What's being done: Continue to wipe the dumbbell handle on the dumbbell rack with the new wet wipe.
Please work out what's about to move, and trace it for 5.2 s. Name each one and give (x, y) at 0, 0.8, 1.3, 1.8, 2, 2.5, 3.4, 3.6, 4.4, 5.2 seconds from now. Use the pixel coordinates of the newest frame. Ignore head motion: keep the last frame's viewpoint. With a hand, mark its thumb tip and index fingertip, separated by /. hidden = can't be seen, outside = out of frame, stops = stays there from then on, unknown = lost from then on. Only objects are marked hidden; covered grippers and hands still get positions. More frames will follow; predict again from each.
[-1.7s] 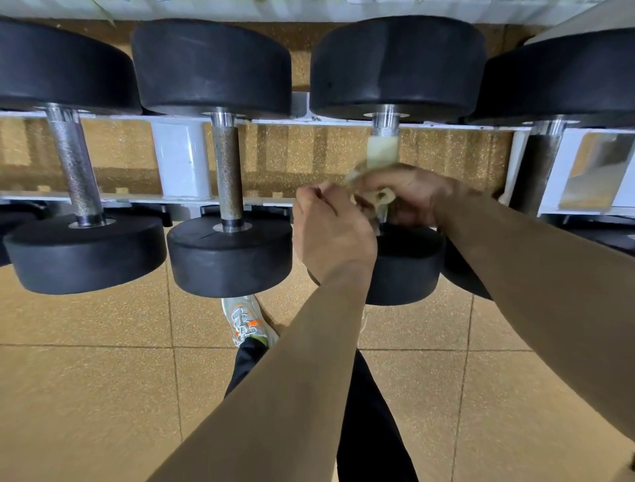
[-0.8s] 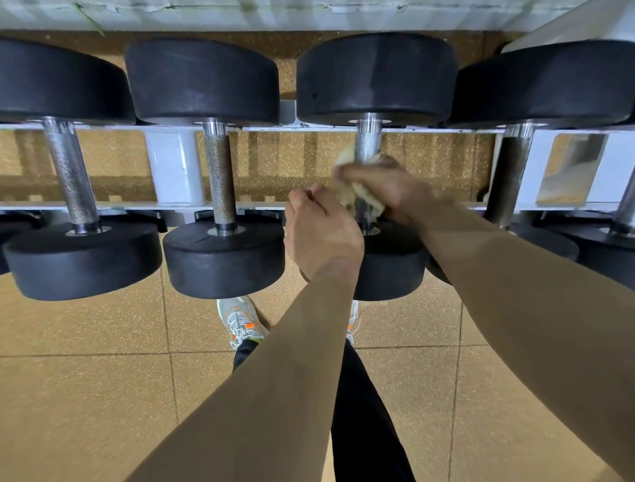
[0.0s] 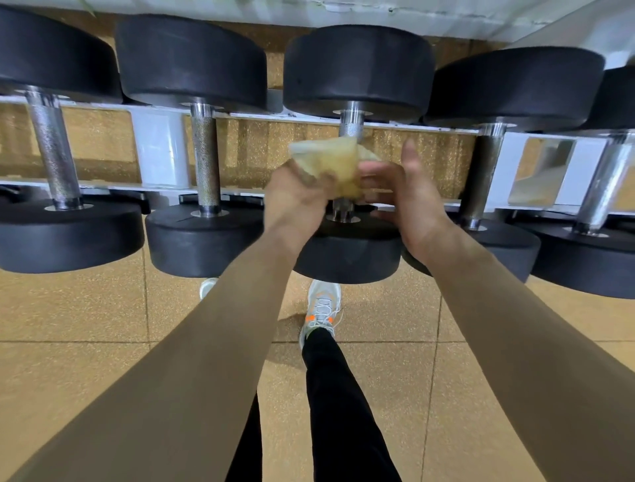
yellow-stained wet wipe: (332, 164) (356, 190) (352, 186) (351, 192) (350, 192) (357, 191) (353, 197) (355, 193) (358, 176) (346, 199)
left hand: (341, 170)/(329, 170) (363, 185)/(327, 172) (380, 166)/(370, 177) (359, 151)/(353, 169) (347, 199)/(342, 187) (375, 181)/(363, 178) (376, 200)/(369, 199) (383, 166)/(357, 166) (383, 138)/(362, 149) (348, 192)/(357, 183)
right hand: (401, 143)/(356, 171) (393, 191)/(385, 188) (395, 194)/(384, 193) (393, 194)/(382, 195) (395, 195)/(384, 196) (395, 194)/(381, 198) (392, 194)/(381, 197) (394, 193)/(380, 197) (392, 194)/(380, 198) (377, 177)/(367, 178)

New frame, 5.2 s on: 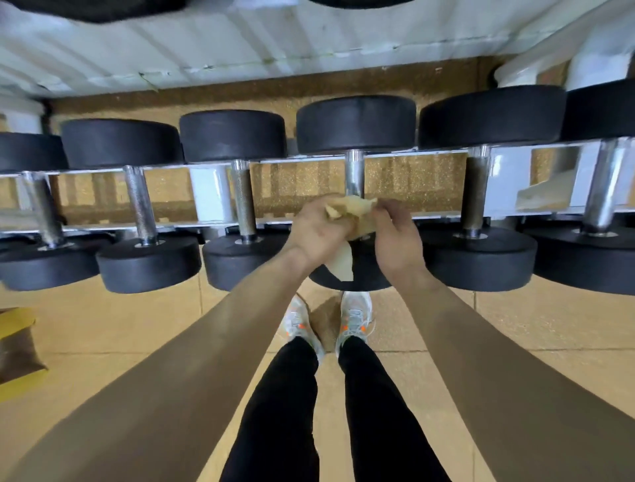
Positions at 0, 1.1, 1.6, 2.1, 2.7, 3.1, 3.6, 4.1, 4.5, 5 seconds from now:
yellow-stained wet wipe: (349, 224) (491, 184) (477, 182) (466, 191) (464, 198) (473, 190) (456, 187) (474, 208) (465, 202) (472, 216)
left hand: (350, 218)/(355, 212) (458, 167)/(445, 178) (446, 197)/(438, 192) (436, 209)/(430, 212) (441, 207)/(436, 213) (443, 206)/(437, 210) stops
right hand: (373, 204)/(366, 205) (546, 153)/(545, 171) (538, 167)/(546, 157) (449, 162)/(450, 170) (448, 185)/(458, 183) (456, 175)/(446, 183) (446, 161)/(455, 163) (453, 199)/(449, 206) (449, 177)/(470, 173) (449, 206)/(446, 212)

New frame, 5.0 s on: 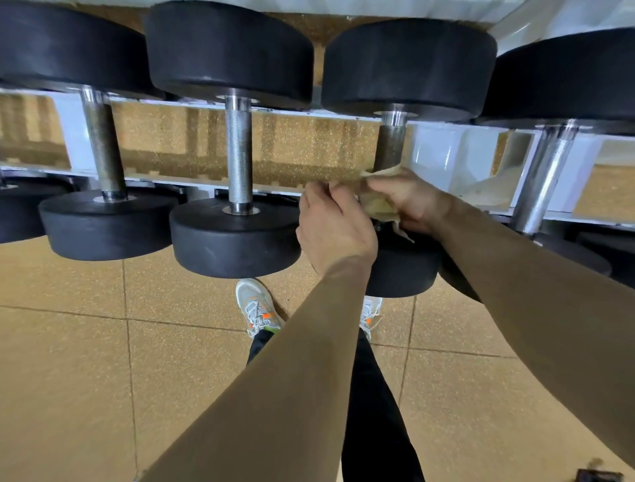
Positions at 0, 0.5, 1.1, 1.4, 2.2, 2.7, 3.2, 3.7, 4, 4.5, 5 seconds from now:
yellow-stained wet wipe: (378, 202) (362, 202) (382, 201) (389, 198) (380, 187) (395, 182) (395, 156) (384, 170) (399, 161) (383, 198) (397, 184)
left hand: (328, 182)/(335, 188) (326, 184)/(335, 192) (329, 180)/(340, 193) (380, 186)/(368, 195) (349, 147)/(349, 142) (432, 182)/(397, 182) (429, 130)/(423, 152) (403, 188)/(378, 192) (419, 132)/(397, 143) (413, 194)/(403, 200) (379, 118)/(406, 163)
right hand: (350, 186)/(350, 193) (351, 135)/(372, 137) (352, 160)/(355, 187) (425, 150)/(391, 168) (404, 188)/(406, 185) (432, 198)/(439, 183) (441, 197)/(436, 188) (441, 193)/(426, 191) (443, 192)/(427, 193) (441, 190)/(424, 192) (439, 191)/(422, 197)

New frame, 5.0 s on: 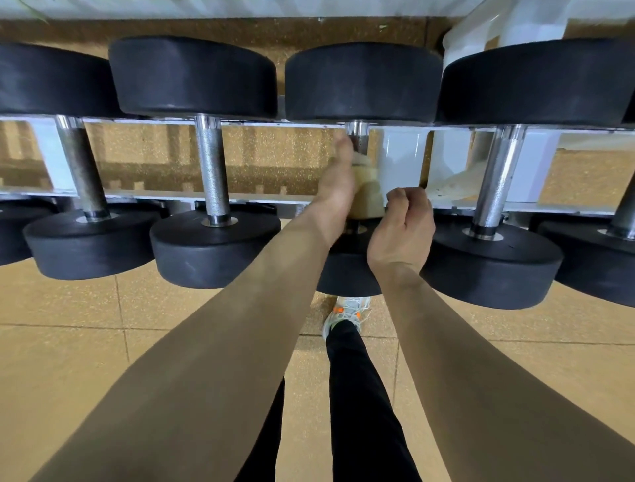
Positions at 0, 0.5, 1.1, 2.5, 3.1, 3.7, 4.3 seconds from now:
yellow-stained wet wipe: (364, 189) (363, 194) (365, 168) (349, 213) (486, 281) (557, 211) (484, 170)
left hand: (341, 129)/(372, 168) (352, 139)/(376, 193) (393, 137)/(387, 150) (359, 235)/(356, 228) (454, 274)/(470, 261) (510, 194)/(520, 195) (456, 208)/(452, 198)
right hand: (400, 195)/(387, 200) (401, 195)/(384, 207) (402, 194)/(383, 208) (387, 217)/(390, 198) (559, 260)/(522, 257) (583, 228)/(592, 194) (486, 175)/(482, 173)

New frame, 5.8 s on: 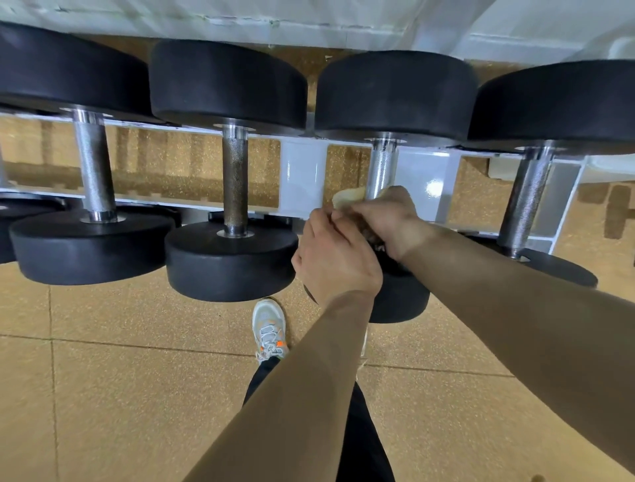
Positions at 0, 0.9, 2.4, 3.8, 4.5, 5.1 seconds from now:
yellow-stained wet wipe: (349, 201) (390, 204) (388, 181) (393, 193) (370, 220) (458, 227)
left hand: (330, 215)/(339, 217) (351, 195)/(346, 203) (419, 156)/(411, 172) (408, 157)/(389, 175) (381, 237)/(371, 221) (449, 229)/(441, 214)
right hand: (339, 216)/(355, 214) (432, 168)/(383, 189) (437, 212)/(413, 225) (438, 211)/(412, 226) (443, 208)/(413, 225) (540, 190)/(494, 209)

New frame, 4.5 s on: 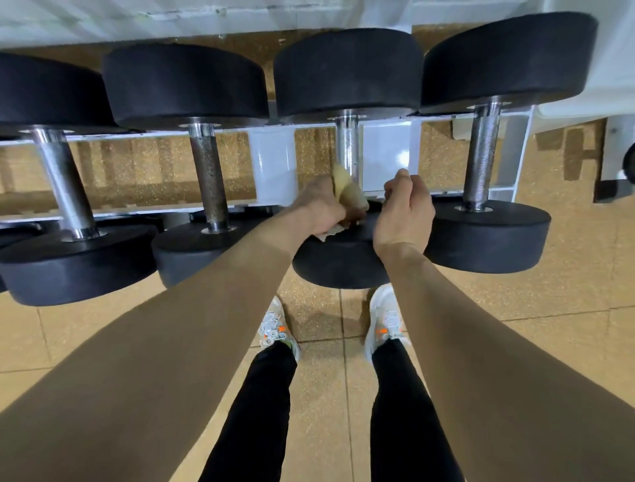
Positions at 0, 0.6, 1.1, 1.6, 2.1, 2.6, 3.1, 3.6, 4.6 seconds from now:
yellow-stained wet wipe: (345, 196) (421, 188) (495, 169) (484, 149) (479, 147) (458, 155) (486, 140) (476, 159) (482, 169)
left hand: (357, 210)/(346, 197) (414, 191)/(406, 179) (467, 166)/(447, 158) (443, 180)/(427, 175) (447, 180)/(443, 175) stops
right hand: (407, 173)/(384, 194) (485, 143)/(449, 167) (542, 153)/(542, 137) (492, 143)/(492, 146) (468, 121)/(456, 126) (448, 155)/(448, 159) (471, 121)/(462, 138) (458, 185)/(462, 183) (461, 180)/(470, 178)

